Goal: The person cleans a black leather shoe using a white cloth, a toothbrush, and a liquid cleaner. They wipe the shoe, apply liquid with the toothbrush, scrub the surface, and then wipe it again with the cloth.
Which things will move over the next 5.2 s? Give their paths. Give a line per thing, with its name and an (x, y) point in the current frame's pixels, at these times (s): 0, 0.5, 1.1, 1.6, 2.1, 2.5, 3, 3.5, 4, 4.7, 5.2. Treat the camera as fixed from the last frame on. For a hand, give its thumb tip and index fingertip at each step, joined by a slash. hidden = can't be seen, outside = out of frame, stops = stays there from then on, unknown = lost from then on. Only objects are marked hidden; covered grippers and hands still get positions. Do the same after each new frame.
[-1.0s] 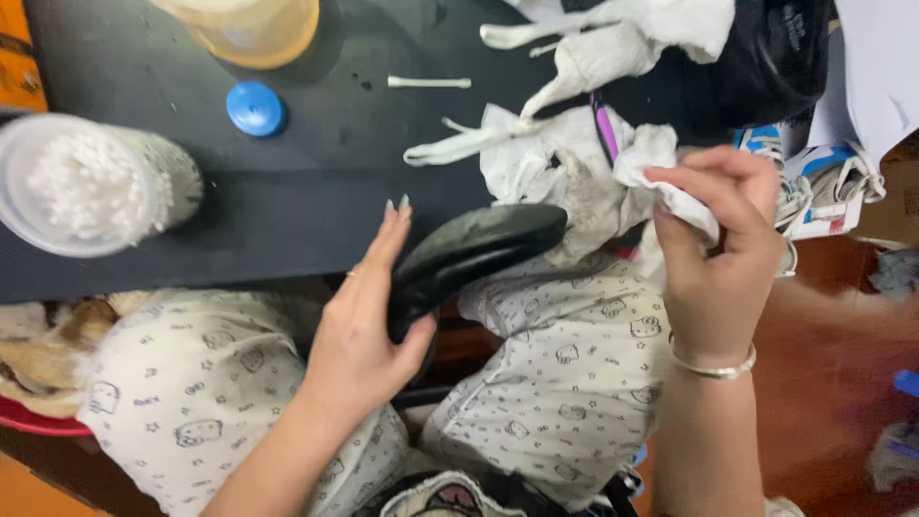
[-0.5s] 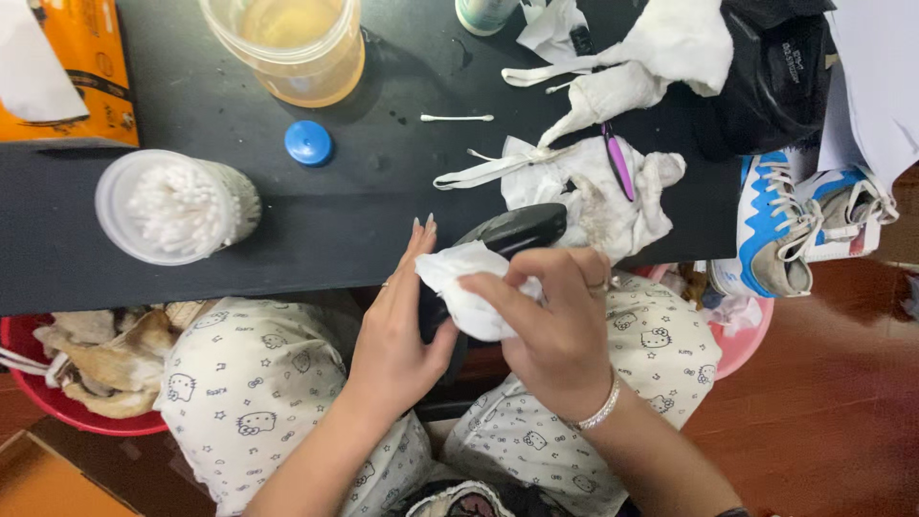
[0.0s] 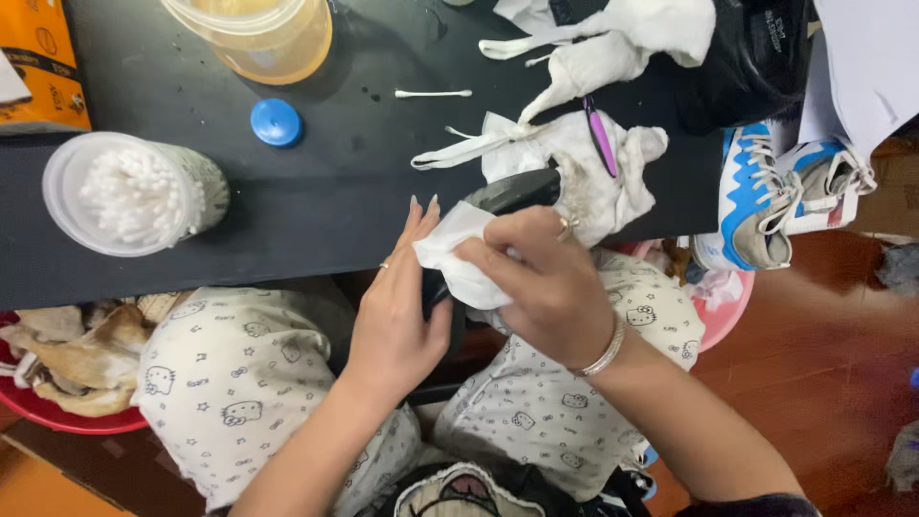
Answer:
black leather shoe: (467, 258) (466, 264) (442, 258) (394, 249) (395, 216) (401, 237) (356, 236) (370, 275) (383, 268) (397, 220) (396, 228)
white wiping cloth: (462, 256) (587, 233) (497, 224) (442, 227) (509, 126) (483, 133) stops
white spray bottle with green trigger: outside outside outside outside outside outside outside outside outside (483, 504) outside
left hand: (438, 299)/(431, 221) (435, 302)/(439, 222) (423, 273)/(402, 200) (375, 232)/(364, 194) (384, 138)/(353, 77) (417, 255)/(383, 192) (379, 308)/(352, 305) (543, 400)/(531, 310) (404, 254)/(371, 290) (386, 258)/(409, 245) (377, 256)/(398, 229)
right hand: (489, 274)/(464, 248) (564, 212)/(586, 198) (505, 209)/(498, 183) (439, 232)/(444, 228) (547, 156)/(610, 88) outside outside (595, 277)/(584, 189) (553, 264)/(489, 249) (479, 222)/(460, 252) (499, 211)/(489, 225)

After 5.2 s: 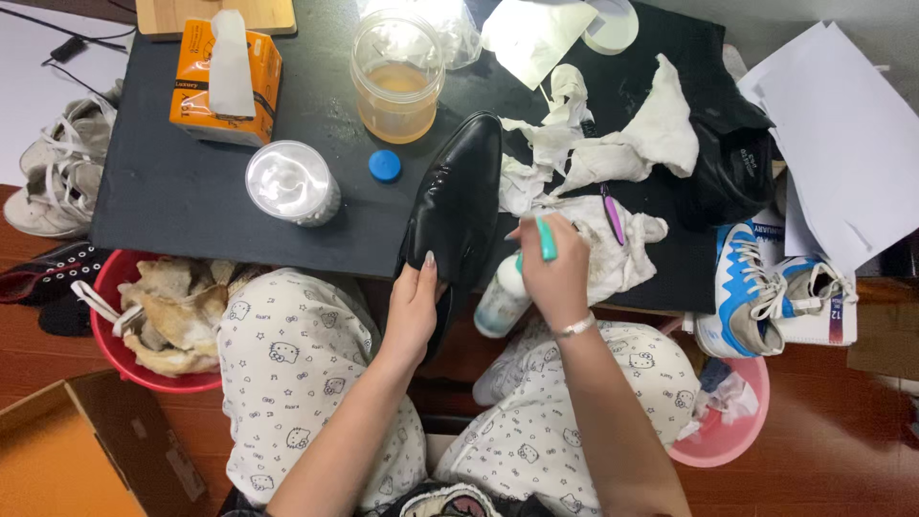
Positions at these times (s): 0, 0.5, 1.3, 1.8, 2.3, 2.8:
black leather shoe: (451, 230) (447, 225) (433, 222) (453, 233) (439, 232) (411, 245)
white spray bottle with green trigger: (513, 287) (519, 290) (495, 342) (467, 349) (376, 239) (441, 45)
left hand: (429, 257)/(446, 246) (420, 251)/(440, 243) (398, 244)/(421, 241) (472, 316)/(458, 296) (466, 316)/(441, 270) (361, 278)/(344, 287)
right hand: (524, 211)/(515, 235) (523, 209)/(516, 254) (510, 299)/(498, 317) (493, 266)/(511, 303) (573, 112)/(551, 175) outside

